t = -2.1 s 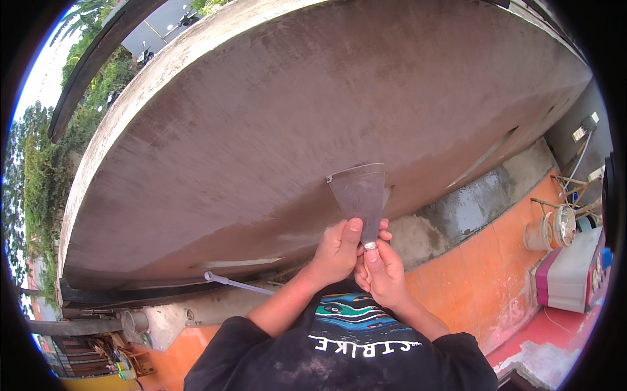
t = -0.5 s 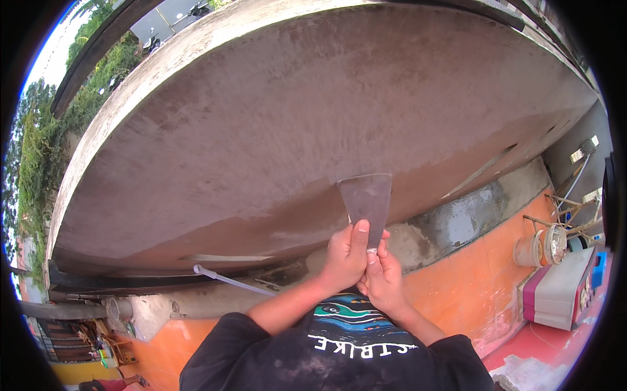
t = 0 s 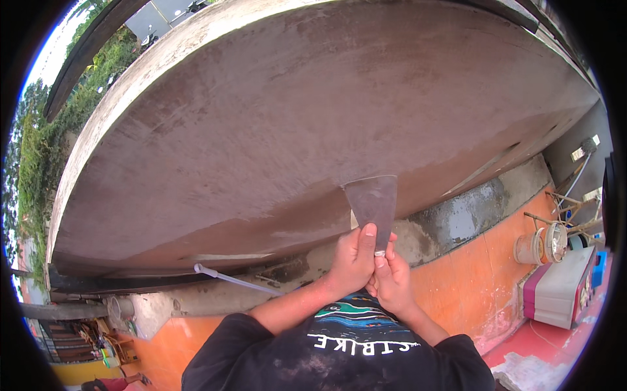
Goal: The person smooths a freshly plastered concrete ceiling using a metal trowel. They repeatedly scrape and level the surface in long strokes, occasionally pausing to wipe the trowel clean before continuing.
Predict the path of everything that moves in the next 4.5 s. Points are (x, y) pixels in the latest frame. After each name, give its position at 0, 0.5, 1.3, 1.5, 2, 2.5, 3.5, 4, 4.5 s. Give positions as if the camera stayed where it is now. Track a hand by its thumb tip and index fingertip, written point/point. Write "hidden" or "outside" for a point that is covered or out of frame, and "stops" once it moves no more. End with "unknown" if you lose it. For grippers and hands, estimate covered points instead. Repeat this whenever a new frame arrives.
metal scraper trowel: (375, 212) (381, 209) (382, 204) (373, 215) (385, 196) (372, 214) (386, 176) (372, 212) (377, 214)
left hand: (370, 225)/(389, 241) (378, 225)/(394, 240) (377, 221)/(396, 235) (367, 229)/(387, 243) (373, 216)/(394, 233) (368, 225)/(385, 240) (374, 206)/(394, 222) (369, 223)/(387, 238) (374, 227)/(391, 241)
right hand: (379, 257)/(366, 257) (383, 253)/(367, 252) (385, 251)/(370, 250) (378, 258)/(365, 261) (382, 247)/(369, 250) (370, 252)/(361, 258) (382, 235)/(369, 241) (373, 252)/(362, 259) (379, 254)/(368, 260)

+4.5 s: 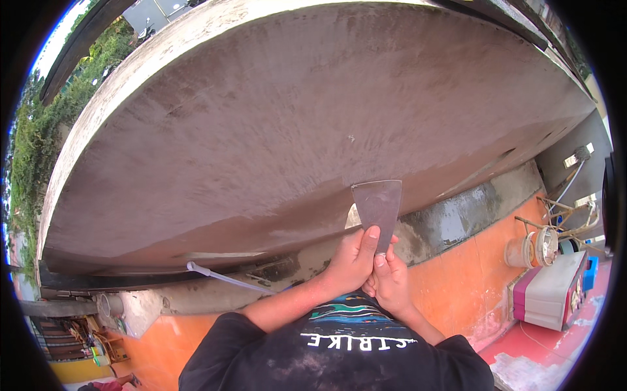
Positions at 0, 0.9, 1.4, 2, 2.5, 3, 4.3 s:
metal scraper trowel: (379, 214) (377, 211) (392, 192) (376, 210) (379, 216) (389, 201) (379, 215)
left hand: (377, 227)/(392, 241) (374, 225)/(391, 239) (382, 213)/(397, 227) (372, 222)/(391, 236) (376, 231)/(391, 241) (382, 220)/(398, 232) (374, 228)/(391, 244)
right hand: (380, 254)/(368, 259) (378, 254)/(371, 262) (386, 242)/(374, 244) (373, 251)/(363, 252) (380, 256)/(368, 257) (384, 246)/(371, 251) (374, 256)/(366, 262)

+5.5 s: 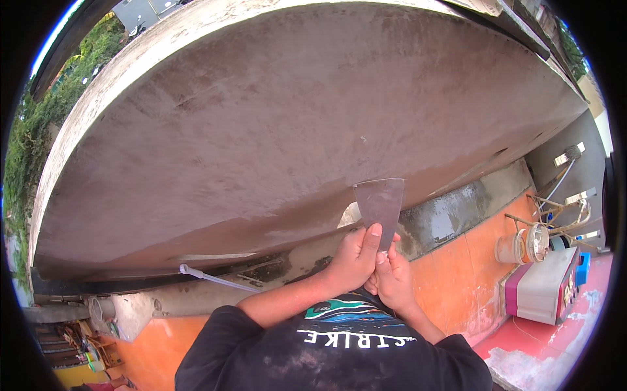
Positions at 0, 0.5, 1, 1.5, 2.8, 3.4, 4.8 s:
metal scraper trowel: (381, 212) (389, 206) (384, 194) (380, 212) (378, 211) (384, 211) (377, 203)
left hand: (379, 225)/(394, 239) (385, 219)/(399, 234) (379, 212)/(393, 230) (377, 225)/(391, 241) (375, 220)/(391, 239) (381, 221)/(398, 238) (374, 208)/(390, 227)
right hand: (380, 253)/(371, 260) (384, 246)/(371, 249) (379, 239)/(367, 247) (378, 252)/(370, 262) (375, 250)/(367, 261) (385, 249)/(375, 260) (372, 235)/(366, 246)

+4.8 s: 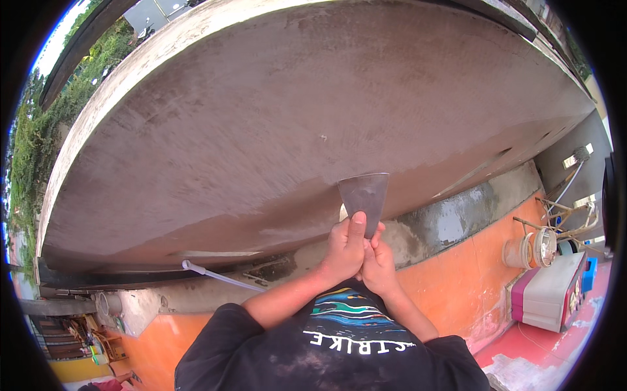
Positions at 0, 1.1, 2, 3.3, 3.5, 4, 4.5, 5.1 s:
metal scraper trowel: (365, 203) (365, 213) (366, 212) (382, 179) (381, 206) (392, 185) (391, 175) (369, 209)
left hand: (360, 208)/(379, 227) (358, 222)/(374, 241) (360, 219)/(376, 239) (367, 201)/(386, 224) (375, 215)/(391, 237) (375, 203)/(393, 224) (374, 198)/(393, 220) (365, 215)/(381, 238)
right hand: (361, 236)/(355, 246) (360, 253)/(348, 259) (364, 250)/(352, 257) (372, 232)/(358, 240) (376, 247)/(363, 253) (381, 235)/(362, 236) (375, 233)/(367, 240) (369, 246)/(359, 258)

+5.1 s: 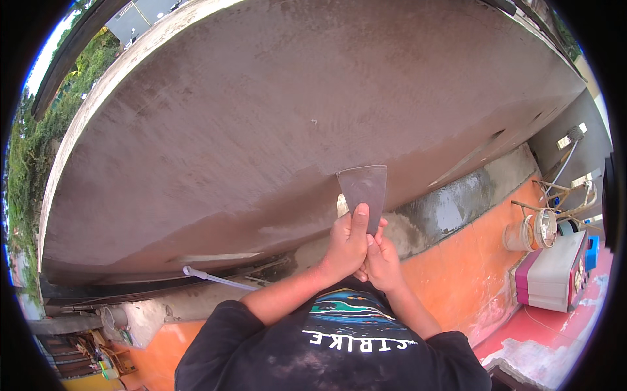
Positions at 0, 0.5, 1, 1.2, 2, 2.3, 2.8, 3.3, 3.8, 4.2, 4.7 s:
metal scraper trowel: (365, 197) (366, 193) (363, 165) (367, 194) (369, 192) (370, 197) (371, 196) (374, 189) (374, 192) stops
left hand: (361, 203)/(380, 227) (365, 203)/(382, 221) (355, 185)/(378, 207) (364, 200)/(383, 221) stops
right hand: (369, 235)/(360, 248) (373, 231)/(364, 247) (366, 219)/(357, 235) (369, 231)/(359, 247) (370, 229)/(357, 238) (370, 232)/(358, 242) (372, 231)/(359, 243) (375, 227)/(361, 240) (376, 226)/(363, 239) (374, 229)/(362, 242) (374, 231)/(363, 244)

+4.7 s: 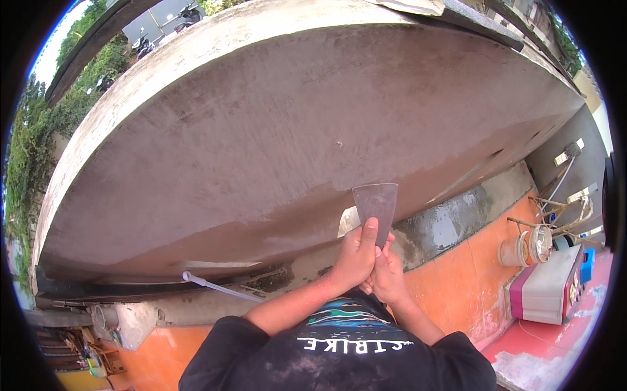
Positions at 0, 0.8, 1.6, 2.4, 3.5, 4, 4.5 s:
metal scraper trowel: (376, 212) (376, 237) (401, 266) (406, 254) (363, 216) stops
left hand: (373, 216)/(388, 239) (370, 251)/(380, 258) (415, 287)/(410, 273) (414, 274)/(412, 265) (362, 256)/(368, 253) (360, 258)/(374, 251) (360, 255)/(375, 251)
right hand: (377, 246)/(366, 258) (393, 242)/(356, 242) (392, 299)/(369, 286) (405, 284)/(377, 272) (362, 204)/(354, 214) stops

